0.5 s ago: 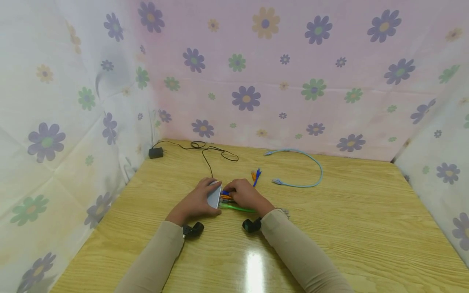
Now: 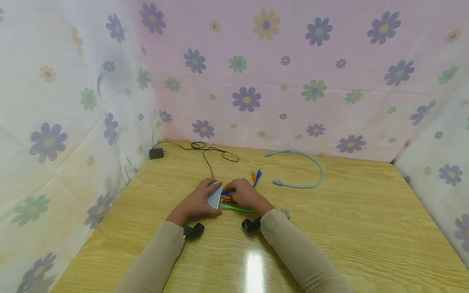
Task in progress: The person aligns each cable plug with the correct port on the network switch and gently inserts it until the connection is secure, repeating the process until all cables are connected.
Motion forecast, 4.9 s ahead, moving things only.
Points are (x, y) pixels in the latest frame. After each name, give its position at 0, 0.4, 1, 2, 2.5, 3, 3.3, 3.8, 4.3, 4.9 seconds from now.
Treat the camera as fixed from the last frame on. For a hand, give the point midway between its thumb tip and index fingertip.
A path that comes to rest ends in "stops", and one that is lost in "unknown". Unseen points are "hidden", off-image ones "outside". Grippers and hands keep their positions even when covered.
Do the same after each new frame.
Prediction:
right hand: (221, 192) (221, 192) (227, 192) (255, 180) (265, 177) (271, 178) (275, 181) (276, 182) (270, 182) (263, 180)

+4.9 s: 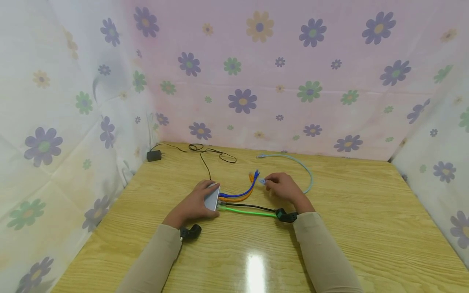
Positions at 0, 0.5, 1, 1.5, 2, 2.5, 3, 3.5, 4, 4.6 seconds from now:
light blue network cable: (308, 170) (303, 170) (301, 171) (301, 169) (291, 170) (287, 169) (282, 166) (279, 164) (276, 164) (273, 164)
right hand: (260, 181) (254, 183) (248, 186) (244, 187) (238, 185) (234, 183) (229, 182) (226, 184) (225, 190) (223, 190)

